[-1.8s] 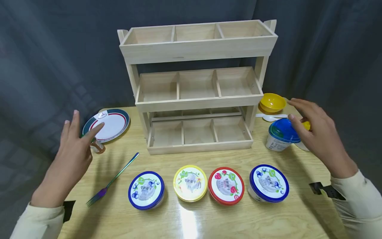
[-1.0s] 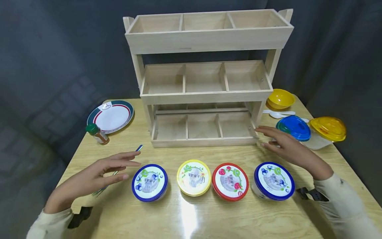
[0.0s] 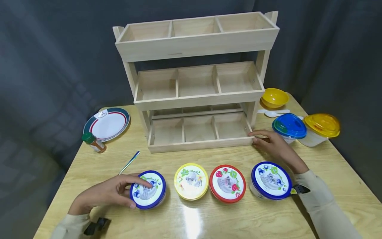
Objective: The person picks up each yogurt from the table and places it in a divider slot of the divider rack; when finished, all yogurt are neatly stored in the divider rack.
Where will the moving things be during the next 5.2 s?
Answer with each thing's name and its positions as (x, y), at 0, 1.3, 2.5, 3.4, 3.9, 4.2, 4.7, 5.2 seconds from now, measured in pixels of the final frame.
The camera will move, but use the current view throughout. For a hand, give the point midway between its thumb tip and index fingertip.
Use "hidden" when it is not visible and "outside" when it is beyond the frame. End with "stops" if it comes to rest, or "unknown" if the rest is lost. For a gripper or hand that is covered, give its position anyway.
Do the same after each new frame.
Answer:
round yogurt tub with blue-rimmed lid: (148, 190) (148, 150) (149, 79) (154, 84) stops
left hand: (143, 198) (145, 161) (150, 85) (153, 85) (146, 86) (142, 97) (150, 138) (179, 180)

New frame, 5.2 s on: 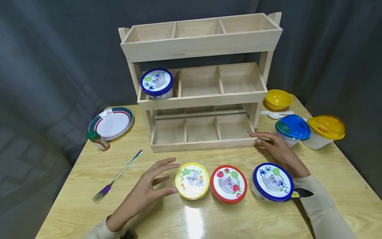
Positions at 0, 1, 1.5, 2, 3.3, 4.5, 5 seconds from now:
round yogurt tub with yellow-rimmed lid: (192, 181) (193, 182) (197, 167) (208, 139) (200, 77) (203, 80) (203, 80)
left hand: (180, 179) (193, 194) (195, 183) (203, 155) (203, 88) (201, 82) (194, 90)

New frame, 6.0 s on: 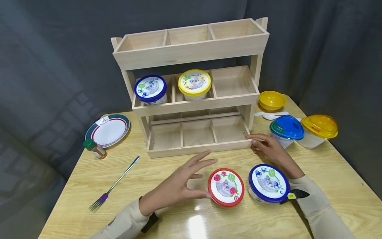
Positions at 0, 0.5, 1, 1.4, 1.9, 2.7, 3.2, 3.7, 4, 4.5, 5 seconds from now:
round yogurt tub with red-rimmed lid: (226, 187) (226, 187) (226, 186) (218, 188) (188, 166) (163, 136) stops
left hand: (217, 179) (225, 197) (225, 196) (215, 197) (184, 177) (159, 146) (160, 138) (161, 138) (159, 139) (150, 141) (150, 150)
right hand: (253, 139) (253, 139) (253, 139) (253, 140) (253, 139) (253, 139) (253, 139) (253, 139) (253, 139) (253, 137) (263, 142)

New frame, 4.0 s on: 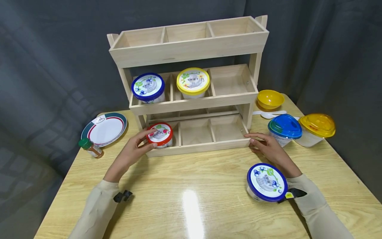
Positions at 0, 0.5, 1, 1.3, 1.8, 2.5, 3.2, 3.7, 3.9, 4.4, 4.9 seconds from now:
round yogurt tub with blue-rimmed lid: (267, 183) (267, 183) (267, 183) (267, 183) (267, 183) (266, 182) (265, 182) (265, 179) (266, 176) (269, 164) (265, 124)
left hand: (157, 138) (148, 140) (148, 149) stops
right hand: (251, 138) (251, 136) (262, 141) (272, 161) (280, 182) (278, 191) (278, 190) (279, 187) (281, 184) (286, 177) (281, 138)

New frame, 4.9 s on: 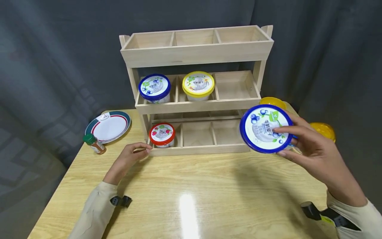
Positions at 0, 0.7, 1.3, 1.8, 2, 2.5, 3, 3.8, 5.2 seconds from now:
round yogurt tub with blue-rimmed lid: (266, 129) (250, 84) (244, 80) (238, 84) stops
yogurt cup with translucent yellow domed lid: (324, 132) (324, 132) (324, 132) (324, 132) (324, 132) (324, 132) (324, 132) (316, 137) (330, 119)
right hand: (281, 142) (262, 93) (253, 87) (251, 87) (255, 92) (280, 120) (328, 120) (331, 133) (343, 127)

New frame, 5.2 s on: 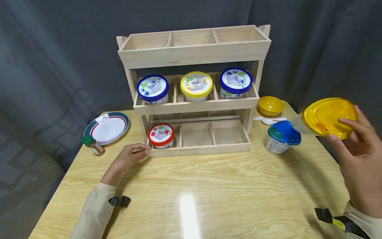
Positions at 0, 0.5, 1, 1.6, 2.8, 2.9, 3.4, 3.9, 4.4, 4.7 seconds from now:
yogurt cup with translucent yellow domed lid: (327, 119) (289, 129) (258, 129) (240, 123) (229, 127) stops
right hand: (341, 125) (304, 140) (272, 140) (251, 132) (246, 132) (248, 134) (279, 134) (301, 133) (294, 135) (295, 137)

